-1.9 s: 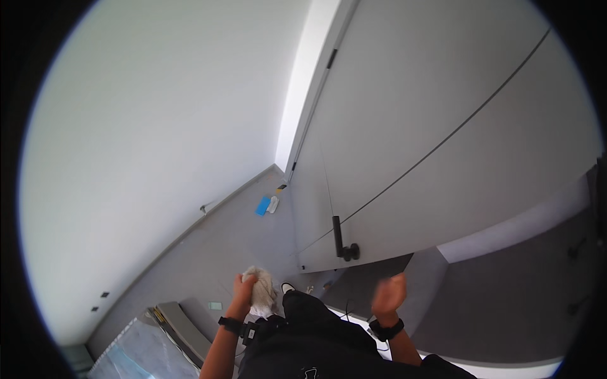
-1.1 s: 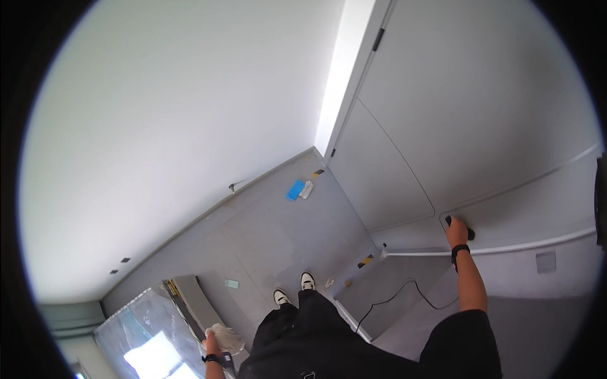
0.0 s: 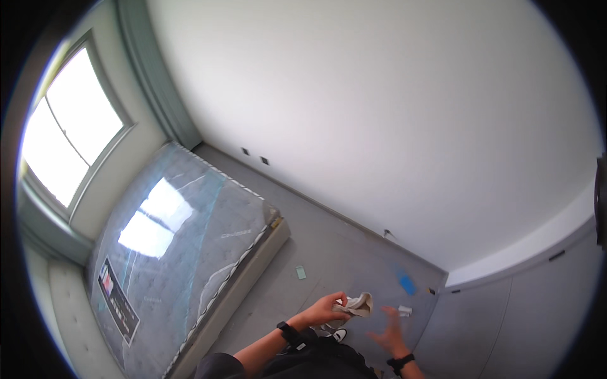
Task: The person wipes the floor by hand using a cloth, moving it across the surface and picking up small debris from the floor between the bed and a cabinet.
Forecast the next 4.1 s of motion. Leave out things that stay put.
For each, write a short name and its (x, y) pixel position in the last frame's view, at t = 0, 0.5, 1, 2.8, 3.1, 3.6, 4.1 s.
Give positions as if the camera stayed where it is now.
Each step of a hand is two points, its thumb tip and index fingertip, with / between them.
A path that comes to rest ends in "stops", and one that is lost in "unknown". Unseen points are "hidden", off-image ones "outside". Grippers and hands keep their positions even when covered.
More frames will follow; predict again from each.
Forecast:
beige cleaning cloth: (355, 306) (278, 292) (259, 291) (242, 354) outside outside outside
left hand: (351, 319)/(346, 311) (263, 306)/(257, 311) (256, 295)/(261, 306) outside outside outside outside
right hand: (359, 333)/(371, 312) (299, 292)/(291, 272) (273, 276)/(268, 273) (213, 336)/(217, 340) (179, 374)/(185, 378) outside (211, 366)/(212, 372)

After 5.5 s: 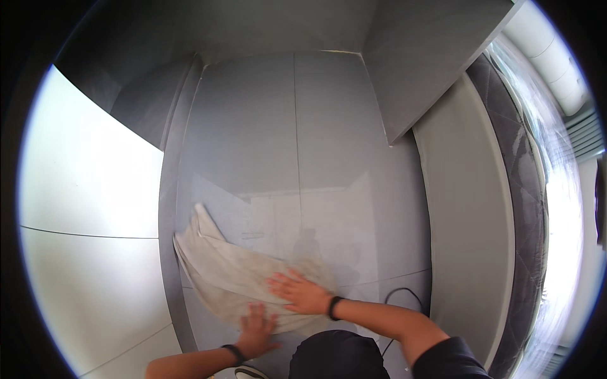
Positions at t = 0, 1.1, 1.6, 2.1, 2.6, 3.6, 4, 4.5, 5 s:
beige cleaning cloth: (251, 281) (230, 247) (336, 220) (381, 236) (290, 242) (244, 256) (288, 260) (290, 291) (251, 217)
left hand: (278, 346)/(273, 314) (203, 281)/(199, 256) (333, 278)/(327, 273) (358, 277)/(371, 266) (249, 287)/(251, 274) (220, 309)/(219, 297) (248, 274)/(245, 256) (252, 327)/(254, 320) (204, 227)/(202, 218)
right hand: (286, 307)/(270, 288) (226, 258)/(220, 234) (349, 268)/(366, 246) (411, 213)/(424, 212) (265, 251)/(269, 224) (251, 311)/(237, 291) (359, 262)/(357, 242) (323, 309)/(325, 288) (285, 191)/(285, 171)

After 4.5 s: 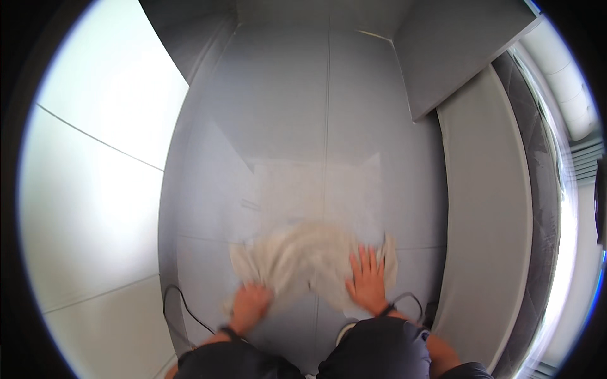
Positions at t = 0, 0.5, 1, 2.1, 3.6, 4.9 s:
beige cleaning cloth: (311, 258) (278, 171) (285, 286) (328, 228) (275, 276) (221, 275)
left hand: (262, 300)/(265, 293) (220, 179)/(220, 169) (266, 319)/(267, 310) (296, 174)/(298, 170) (193, 270)/(197, 263) (213, 318)/(203, 313)
right hand: (346, 279)/(351, 254) (318, 147)/(319, 128) (311, 306)/(300, 300) (366, 237)/(377, 219) (315, 235)/(308, 226) (245, 255)/(221, 242)

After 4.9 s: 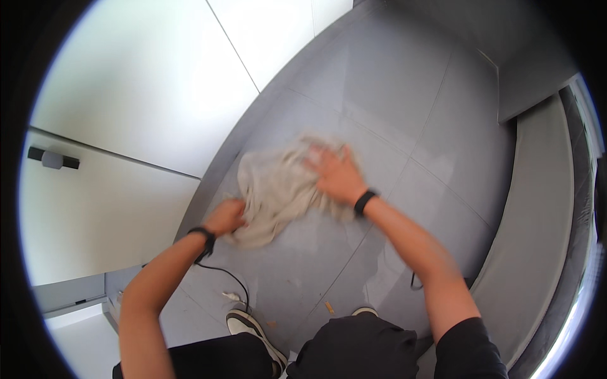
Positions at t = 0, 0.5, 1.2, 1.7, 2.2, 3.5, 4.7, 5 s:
beige cleaning cloth: (285, 188) (416, 201) (366, 304) (317, 271) (276, 344) (350, 365) (350, 370) (350, 362)
left hand: (245, 226)/(239, 216) (365, 215)/(366, 202) (333, 255)/(340, 258) (236, 235)/(235, 234) (210, 356)/(215, 346) (309, 349)/(310, 348) (313, 344)/(313, 343) (310, 343)/(311, 343)
right hand: (320, 181)/(306, 159) (442, 221)/(455, 196) (372, 328)/(392, 318) (327, 297)/(341, 279) (290, 371)/(287, 359) outside outside outside/(372, 377)

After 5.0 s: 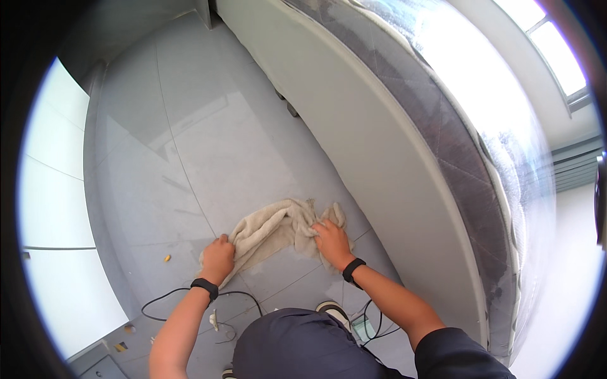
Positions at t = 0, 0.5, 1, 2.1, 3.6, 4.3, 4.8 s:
beige cleaning cloth: (275, 230) (289, 220) (278, 223) (294, 219) (293, 224) (281, 232) (289, 223)
left hand: (230, 254)/(232, 254) (238, 250)/(239, 249) (234, 253)/(235, 251) (242, 247)/(243, 245) stops
right hand: (323, 226)/(318, 219) (326, 200)/(326, 196) (319, 225)/(320, 227) (324, 206)/(330, 207) (328, 206)/(332, 207) (319, 221)/(322, 224) (323, 209)/(326, 212)

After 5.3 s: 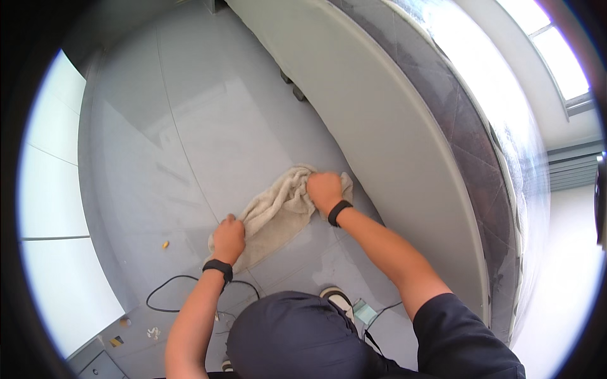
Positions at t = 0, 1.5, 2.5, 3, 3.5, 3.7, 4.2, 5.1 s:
beige cleaning cloth: (280, 208) (276, 217) (276, 242) (281, 245) (281, 244) (282, 244) (280, 244) (276, 242)
right hand: (310, 195)/(312, 197) (319, 200)/(319, 203) (306, 267)/(306, 259) (314, 196)/(319, 195) (313, 189)/(319, 189) (313, 189)/(319, 189) (313, 188)/(316, 190) (314, 220)/(312, 231)

